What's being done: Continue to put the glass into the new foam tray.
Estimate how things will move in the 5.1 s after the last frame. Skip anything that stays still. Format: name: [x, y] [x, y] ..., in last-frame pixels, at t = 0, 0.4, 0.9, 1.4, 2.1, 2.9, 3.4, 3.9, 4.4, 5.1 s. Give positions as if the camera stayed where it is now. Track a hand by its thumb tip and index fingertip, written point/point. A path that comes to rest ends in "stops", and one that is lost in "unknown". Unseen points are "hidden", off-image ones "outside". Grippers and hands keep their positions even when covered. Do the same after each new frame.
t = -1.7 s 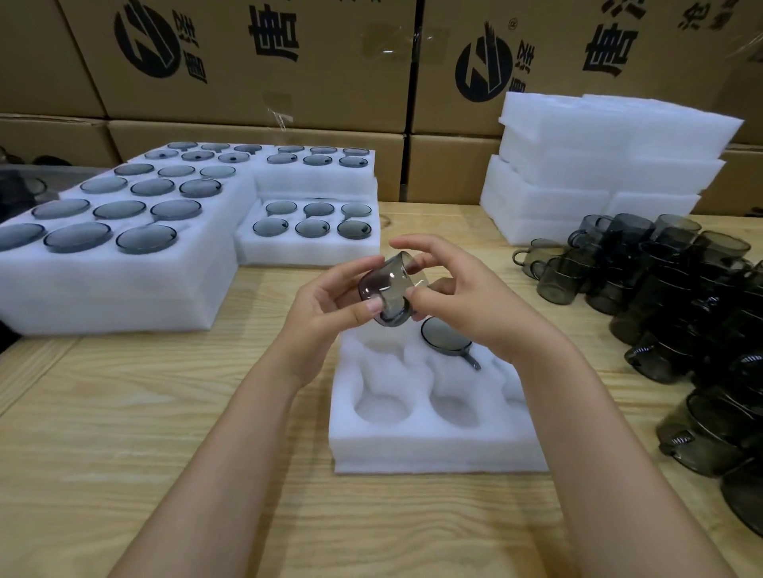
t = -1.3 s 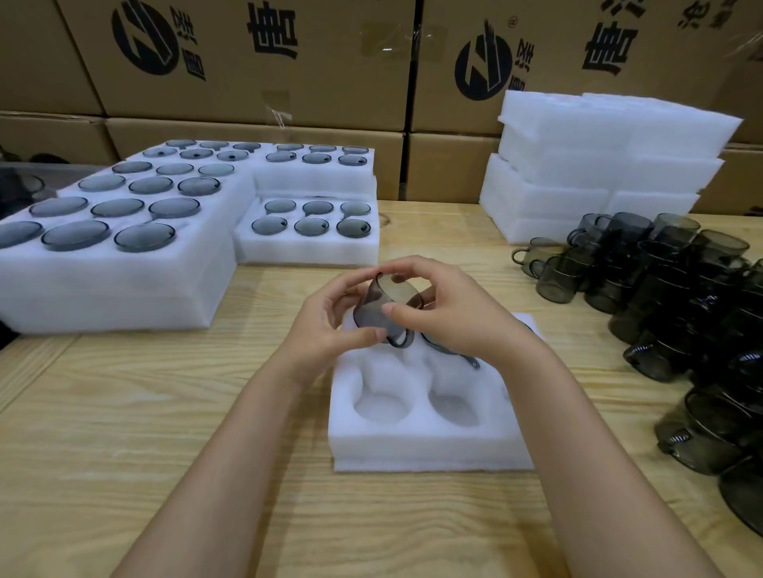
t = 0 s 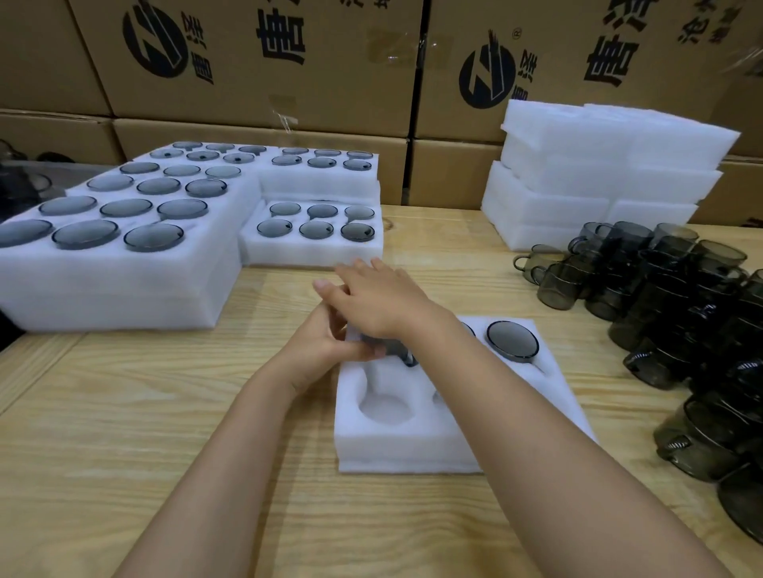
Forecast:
white foam tray: [453, 391] [453, 391] [454, 390] [453, 390] [457, 392] [460, 389] [428, 355] stops
smoky glass cup: [384, 342] [385, 341] [386, 339] [370, 305] stops
smoky glass cup: [559, 286] [559, 286] [559, 286] [559, 286] [556, 282] [548, 317] [554, 316] [500, 331] [493, 329] [501, 348]
left hand: [386, 359]/[379, 295] [334, 293]/[344, 283] [351, 287]/[354, 288] [365, 330]/[373, 295] [366, 329]/[375, 293] [514, 451]/[527, 389] [505, 386]/[493, 311] [525, 361]/[498, 295] [465, 336]/[467, 285] [451, 346]/[484, 313]
right hand: [318, 277]/[335, 260] [328, 301]/[336, 298] [342, 291]/[344, 300] [427, 230]/[421, 228] [527, 264]/[547, 272] [526, 307]/[553, 298] [547, 300]/[579, 273] [517, 331]/[490, 289] [504, 352]/[499, 296] [473, 376]/[506, 329]

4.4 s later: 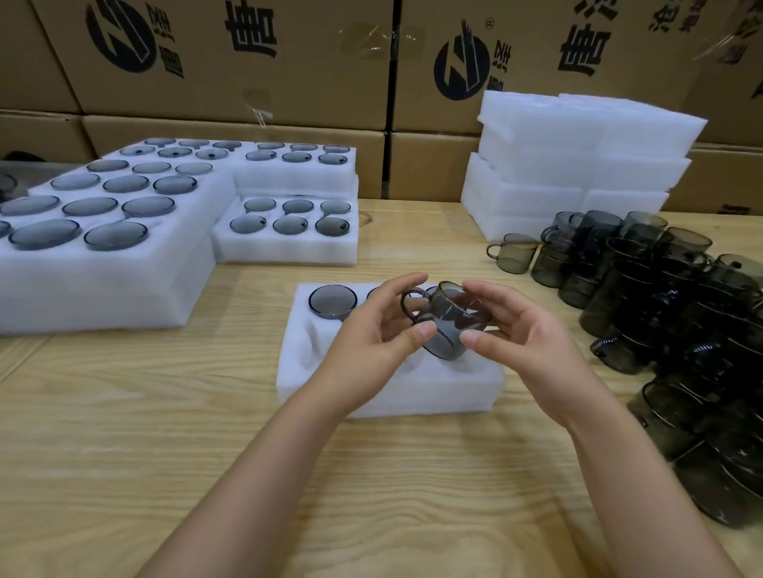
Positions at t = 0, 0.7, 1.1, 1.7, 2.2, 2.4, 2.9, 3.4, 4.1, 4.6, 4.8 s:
smoky glass cup: [451, 319] [462, 338] [462, 343] [459, 345] stops
smoky glass cup: hidden hidden [623, 272] [623, 272] [623, 272] [623, 273] [624, 273] [461, 314] [441, 331] [446, 331] [449, 330]
left hand: [429, 327]/[429, 277] [418, 338]/[449, 304] [427, 349]/[452, 329] [419, 356]/[431, 304] [447, 393]/[448, 324] [446, 391]/[443, 331] [446, 388]/[441, 334] [452, 365]/[412, 303] [436, 360]/[404, 308] [441, 354]/[414, 311] [388, 332]/[364, 297]
right hand: [463, 342]/[461, 286] [438, 367]/[470, 319] [436, 369]/[471, 332] [403, 297]/[419, 272] [435, 283]/[436, 282] [546, 261]/[566, 244] [613, 297]/[613, 305] [455, 310]/[480, 343] [409, 353]/[459, 302] [413, 348]/[450, 291] [425, 342]/[458, 285]

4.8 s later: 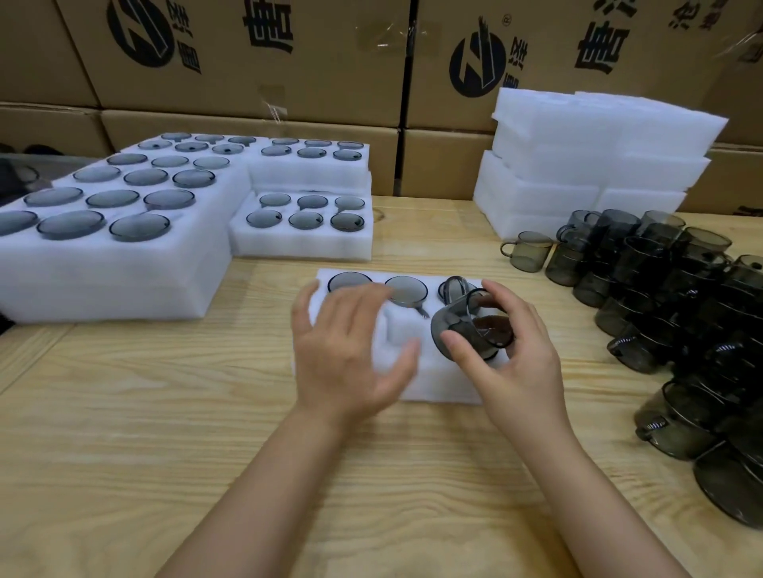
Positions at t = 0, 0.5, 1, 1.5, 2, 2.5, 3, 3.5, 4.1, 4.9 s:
smoky glass cup: [472, 324] [428, 319] [410, 326] [404, 338] stops
smoky glass cup: [641, 347] [641, 347] [641, 347] [641, 347] [641, 347] [621, 347] [602, 347] [545, 360] [454, 308] [419, 305]
left hand: [409, 326]/[384, 291] [330, 340]/[324, 270] [328, 343]/[335, 277] [328, 343]/[334, 277] [323, 337]/[329, 278] [297, 307]/[304, 278] [296, 303]/[303, 278] [294, 303]/[300, 279] [430, 359]/[426, 263] [451, 349]/[409, 262]
right hand: [446, 335]/[480, 279] [408, 330]/[429, 268] [382, 338]/[399, 282] [347, 265]/[373, 237] [359, 284]/[373, 282] [574, 326]/[614, 317] [568, 338]/[602, 329] [524, 371]/[546, 366] [417, 317]/[467, 266] [412, 324]/[453, 272]

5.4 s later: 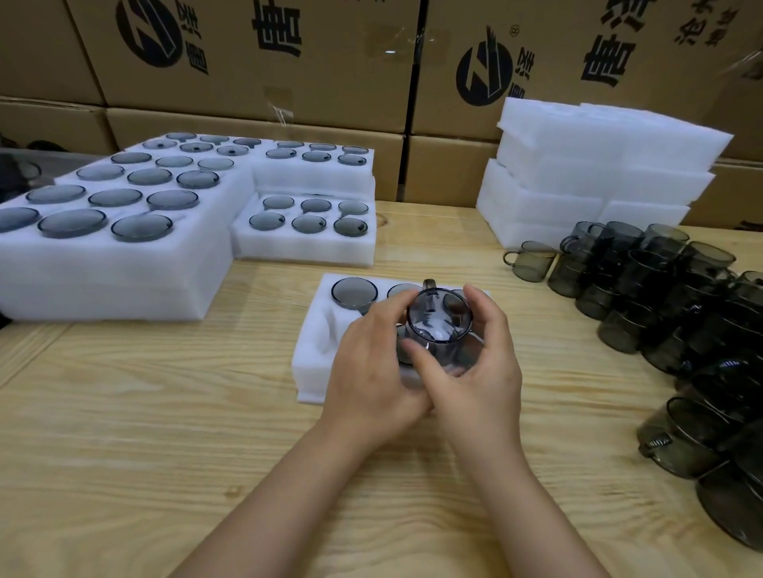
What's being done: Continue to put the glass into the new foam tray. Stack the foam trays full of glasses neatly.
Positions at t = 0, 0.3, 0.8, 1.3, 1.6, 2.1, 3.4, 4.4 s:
white foam tray: [404, 342] [404, 342] [404, 342] [404, 342] [405, 341] [409, 341] [329, 180] [297, 190]
smoky glass cup: [354, 293] [354, 293] [354, 293] [354, 293] [354, 293] [354, 293] [293, 142] [274, 166]
smoky glass cup: [475, 352] [475, 352] [475, 352] [475, 352] [475, 352] [475, 352] [388, 178] [350, 190]
smoky glass cup: [410, 345] [410, 345] [410, 345] [410, 345] [410, 345] hidden [334, 169] [304, 185]
smoky glass cup: [436, 324] [367, 302] [343, 326] [330, 333] [336, 342] [347, 341] [280, 162] [260, 181]
left hand: [454, 360]/[416, 291] [395, 314]/[358, 294] [375, 344]/[348, 290] [370, 348]/[343, 294] [308, 338]/[291, 278] [331, 315]/[331, 291] [254, 301]/[268, 290] [267, 295]/[280, 286]
right hand: [398, 343]/[454, 284] [398, 344]/[430, 289] [406, 347]/[420, 306] [300, 263]/[322, 252] [305, 289]/[322, 267] [354, 313]/[386, 281] [398, 176]/[391, 183] [326, 214]/[357, 187]

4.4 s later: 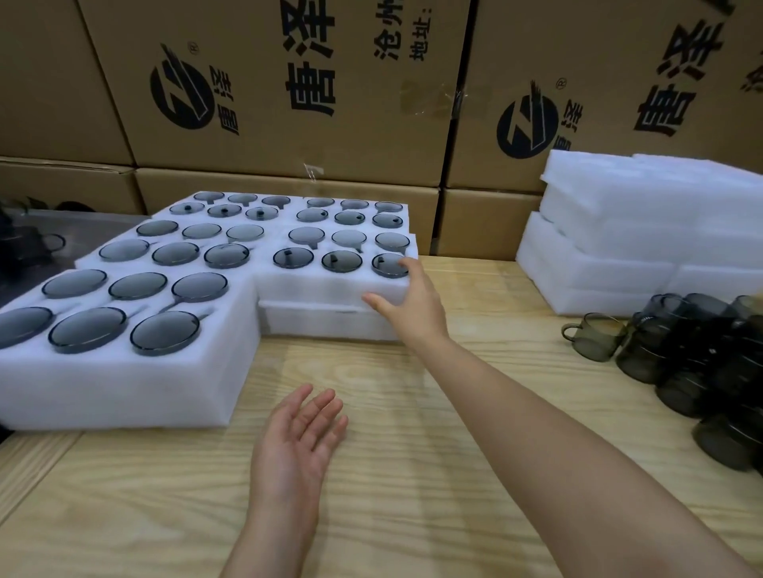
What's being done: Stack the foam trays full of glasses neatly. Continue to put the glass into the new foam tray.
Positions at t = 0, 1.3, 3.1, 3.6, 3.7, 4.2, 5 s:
white foam tray: [618, 185] [624, 143] [497, 522] [500, 526] [501, 526] [498, 528] [579, 558]
smoky glass cup: hidden hidden hidden hidden hidden outside [563, 493]
left hand: [302, 395]/[316, 384] [395, 447]/[400, 430] [380, 550]/[386, 431] [381, 549]/[389, 432] [381, 549]/[389, 432] [377, 547]/[387, 433] [606, 555]/[558, 414]
right hand: [365, 291]/[397, 257] [603, 203]/[631, 190] unknown

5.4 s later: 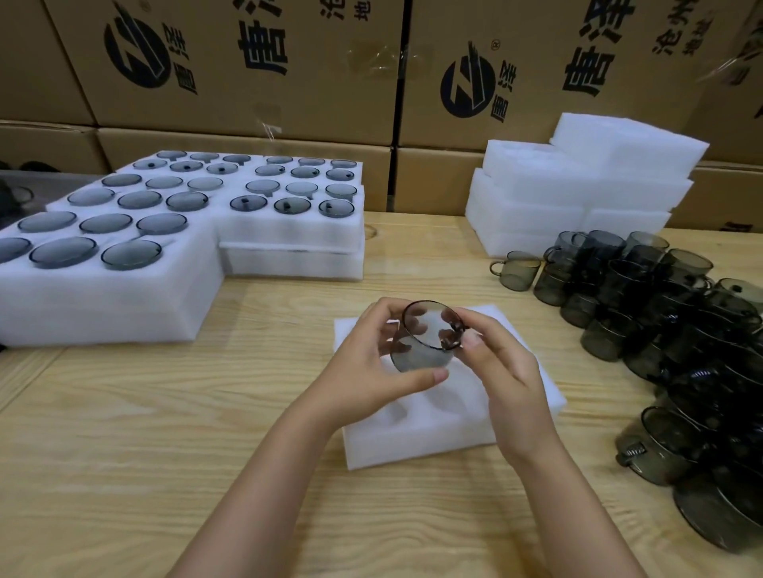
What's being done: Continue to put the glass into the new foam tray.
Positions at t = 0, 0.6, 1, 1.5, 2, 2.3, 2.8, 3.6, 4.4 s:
white foam tray: [441, 384] [441, 384] [421, 400] [423, 397] [423, 397] [418, 393] [417, 404] [405, 404] [408, 405]
smoky glass cup: [426, 337] [448, 339] [494, 328] [492, 343] [479, 352] hidden hidden [463, 354] [463, 354]
smoky glass cup: [657, 446] [657, 446] [657, 446] [657, 446] [657, 446] [657, 446] [657, 446] [614, 430] [561, 412]
left hand: [449, 376]/[431, 314] [446, 370]/[418, 304] [401, 403]/[410, 338] [473, 365]/[484, 303] [455, 356]/[471, 323] [410, 323]/[403, 296] [338, 357]/[341, 313] [318, 355]/[332, 314] [318, 352]/[333, 313]
right hand: [461, 333]/[441, 312] [444, 340]/[461, 333] [493, 314]/[514, 338] [475, 346]/[506, 356] [460, 291]/[473, 281] [445, 313]/[455, 304] [435, 314]/[442, 338] [583, 445]/[591, 427] [568, 387]/[560, 388]

